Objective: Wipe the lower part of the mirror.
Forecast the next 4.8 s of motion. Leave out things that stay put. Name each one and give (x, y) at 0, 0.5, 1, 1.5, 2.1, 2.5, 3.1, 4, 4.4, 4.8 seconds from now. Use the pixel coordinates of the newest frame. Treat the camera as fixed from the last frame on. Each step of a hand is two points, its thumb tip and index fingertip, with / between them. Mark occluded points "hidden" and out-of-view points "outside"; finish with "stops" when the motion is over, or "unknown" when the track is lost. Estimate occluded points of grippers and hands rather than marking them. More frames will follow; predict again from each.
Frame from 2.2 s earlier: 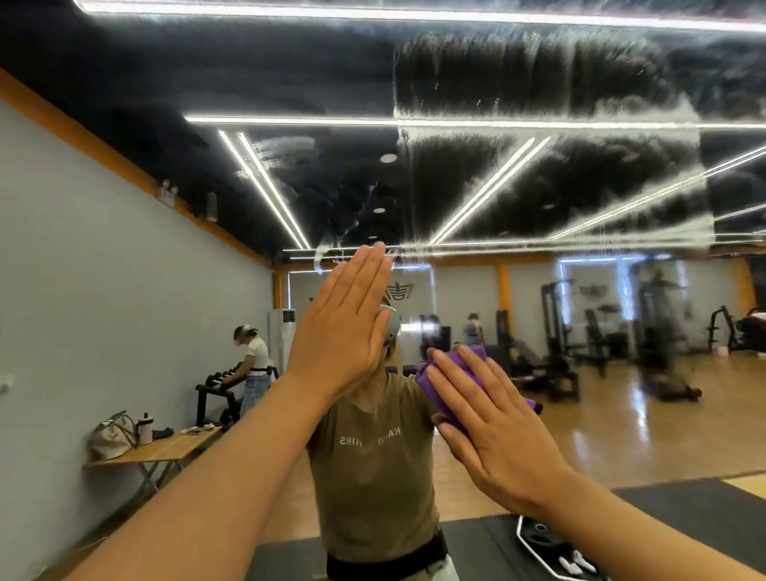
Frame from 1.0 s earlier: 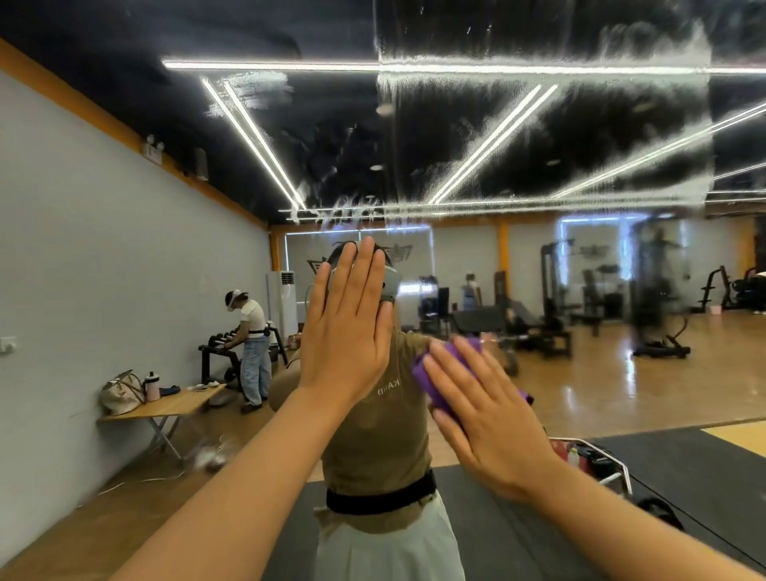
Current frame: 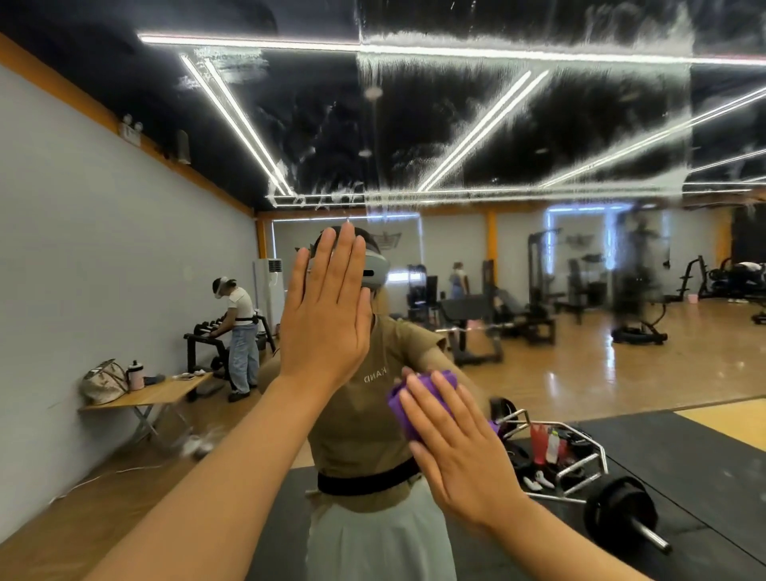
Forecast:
purple cleaning cloth: (425, 403) (422, 362) (448, 258) (463, 441) (460, 280) (477, 326) (530, 421) (584, 399) (592, 295) (605, 196)
left hand: (363, 285)/(351, 231) (362, 286)/(351, 232) (360, 287)/(349, 233) (360, 287)/(349, 233) (370, 294)/(350, 239) (403, 312)/(382, 258) (444, 325)/(430, 267) (515, 297)/(497, 247) (519, 301)/(508, 249) (520, 302)/(506, 250)
right hand: (412, 436)/(404, 380) (411, 398)/(399, 348) (445, 282)/(442, 231) (464, 476)/(424, 459) (459, 312)/(437, 265) (493, 352)/(453, 324) (543, 459)/(504, 439) (597, 431)/(561, 405) (598, 324)/(575, 285) (596, 224)/(595, 175)

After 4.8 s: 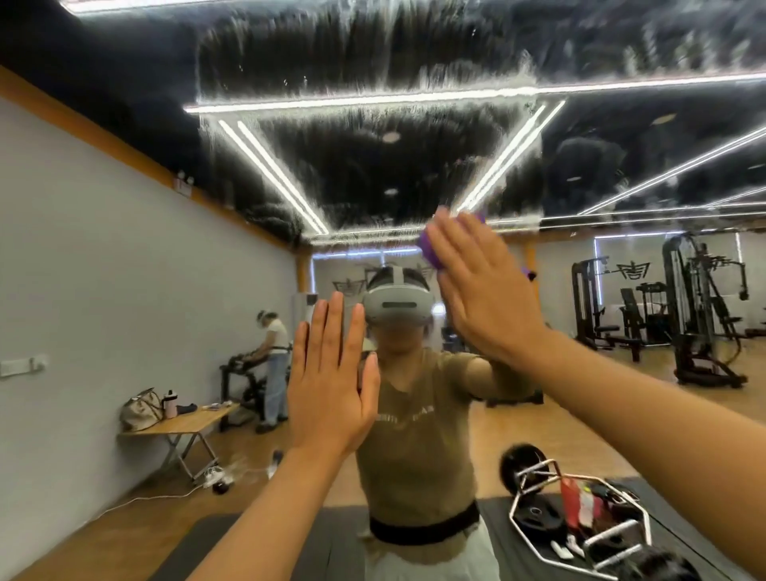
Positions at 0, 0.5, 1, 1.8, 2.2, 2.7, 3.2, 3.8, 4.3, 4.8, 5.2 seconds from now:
purple cleaning cloth: (450, 244) (483, 366) (500, 309) (521, 259) (527, 453) (513, 317) (537, 510) (538, 449) (532, 466) (506, 559) (486, 438)
left hand: (368, 354)/(350, 302) (370, 355)/(354, 301) (370, 355)/(355, 302) (369, 356)/(351, 303) (369, 354)/(350, 301) (368, 353)/(350, 301) (372, 350)/(351, 300) (385, 415)/(361, 358) (382, 489)/(364, 426) stops
right hand: (444, 273)/(437, 224) (489, 399)/(455, 359) (484, 334)/(493, 282) (498, 279)/(520, 228) (502, 479)/(513, 419) (493, 339)/(515, 286) (519, 542)/(522, 479) (509, 474)/(529, 417) (507, 494)/(518, 431) outside/(476, 547) (484, 477)/(461, 425)

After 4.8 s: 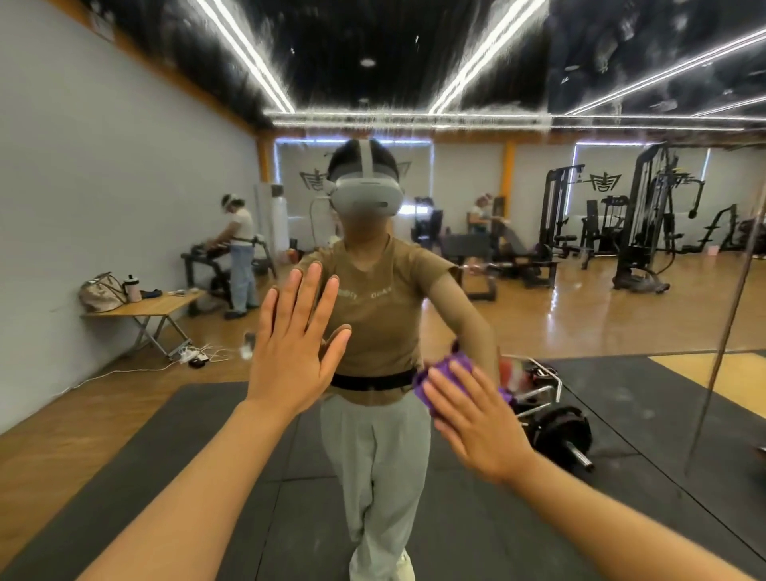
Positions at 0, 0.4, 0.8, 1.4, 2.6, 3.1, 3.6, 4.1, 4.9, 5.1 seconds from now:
purple cleaning cloth: (448, 383) (444, 287) (423, 328) (444, 161) (368, 391) (368, 224) (348, 396) (379, 207) (352, 284) (350, 202)
left hand: (343, 328)/(327, 274) (345, 326)/(328, 273) (337, 328)/(326, 275) (321, 332)/(308, 282) (285, 328)/(284, 279) (281, 331)/(281, 284) (275, 331)/(276, 289) (270, 334)/(265, 287) (202, 363)/(181, 308) (202, 362)/(180, 308)
right hand: (432, 412)/(424, 374) (438, 319)/(422, 276) (414, 360)/(396, 324) (434, 183)/(443, 130) (369, 418)/(334, 391) (361, 250)/(355, 203) (350, 425)/(318, 393) (376, 233)/(375, 184) (355, 312)/(334, 272) (344, 225)/(347, 175)

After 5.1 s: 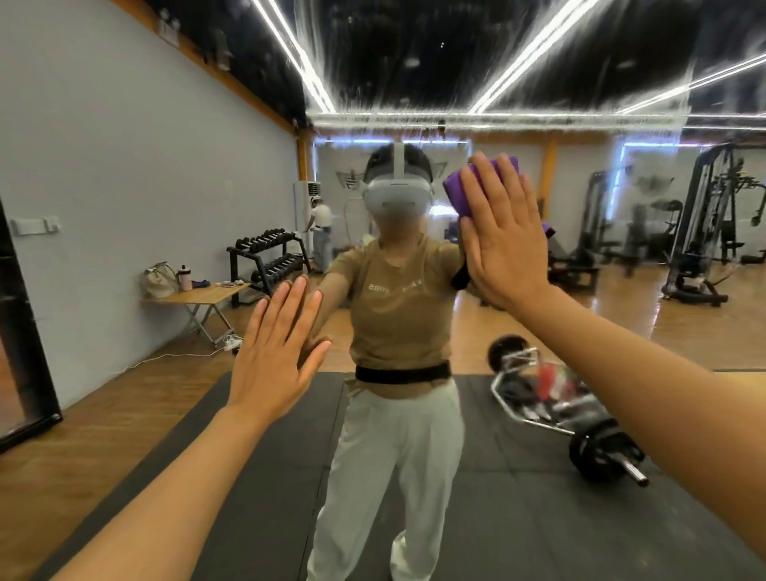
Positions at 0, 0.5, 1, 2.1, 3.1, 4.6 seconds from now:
purple cleaning cloth: (479, 189) (414, 400) (374, 187) (330, 281) (336, 317) (339, 348)
left hand: (325, 336)/(309, 285) (304, 334)/(304, 287) (279, 325)/(278, 278) (266, 327)/(258, 278) (270, 327)/(258, 279) (281, 400)/(270, 358)
right hand: (470, 211)/(478, 163) (419, 418)/(379, 404) (375, 222)/(364, 175) (337, 313)/(297, 277) (343, 351)/(305, 315) (344, 372)/(318, 342)

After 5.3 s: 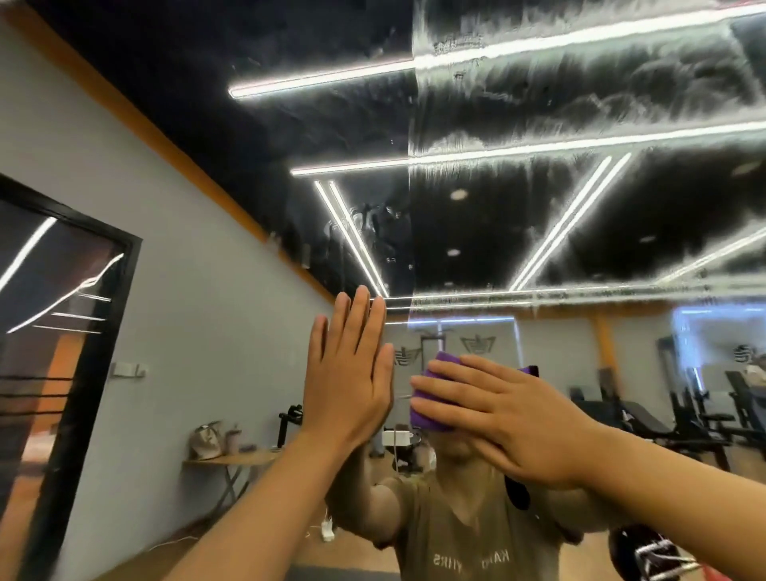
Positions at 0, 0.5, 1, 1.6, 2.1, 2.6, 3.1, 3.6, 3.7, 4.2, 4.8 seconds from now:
purple cleaning cloth: (449, 391) (422, 214) (498, 421) (539, 196) (604, 473) (628, 263) (697, 389) (754, 406) outside outside outside
left hand: (386, 343)/(375, 294) (373, 345)/(374, 299) (414, 364)/(407, 312) (454, 351)/(407, 313) (515, 378)/(488, 318) (567, 374)/(525, 307) (623, 390)/(582, 324) (710, 401)/(584, 325) (693, 393)/(585, 325) (707, 398)/(623, 329) (699, 395)/(619, 331)
right hand: (456, 429)/(412, 393) (426, 233)/(406, 199) (508, 458)/(464, 415) (546, 212)/(531, 173) (625, 505)/(556, 487) (630, 292)/(596, 248) (718, 419)/(657, 383) outside/(715, 397) outside/(762, 499) outside/(748, 273) outside

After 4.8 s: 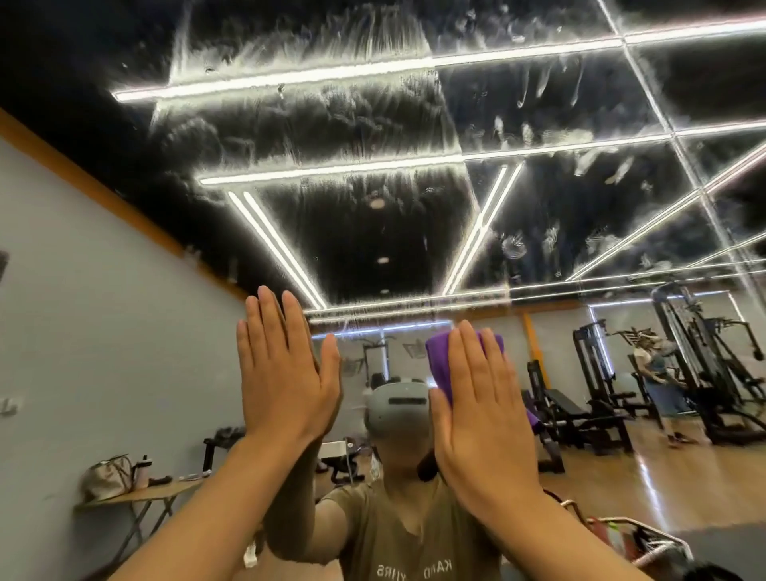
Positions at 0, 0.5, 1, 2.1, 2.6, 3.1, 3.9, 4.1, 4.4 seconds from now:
purple cleaning cloth: (462, 367) (448, 253) (477, 424) (490, 450) (499, 489) (504, 507) outside (503, 508) (478, 395)
left hand: (328, 334)/(280, 287) (333, 342)/(296, 287) (363, 400)/(349, 341) (371, 445)/(348, 379) (370, 456)/(349, 390) (362, 507)/(343, 430) (351, 532)/(335, 459) stops
right hand: (434, 391)/(457, 330) (426, 263)/(445, 219) (452, 450)/(465, 385) (469, 482)/(466, 416) (474, 523)/(479, 453) (478, 543)/(480, 468) outside (476, 541)/(479, 469) (455, 419)/(462, 361)

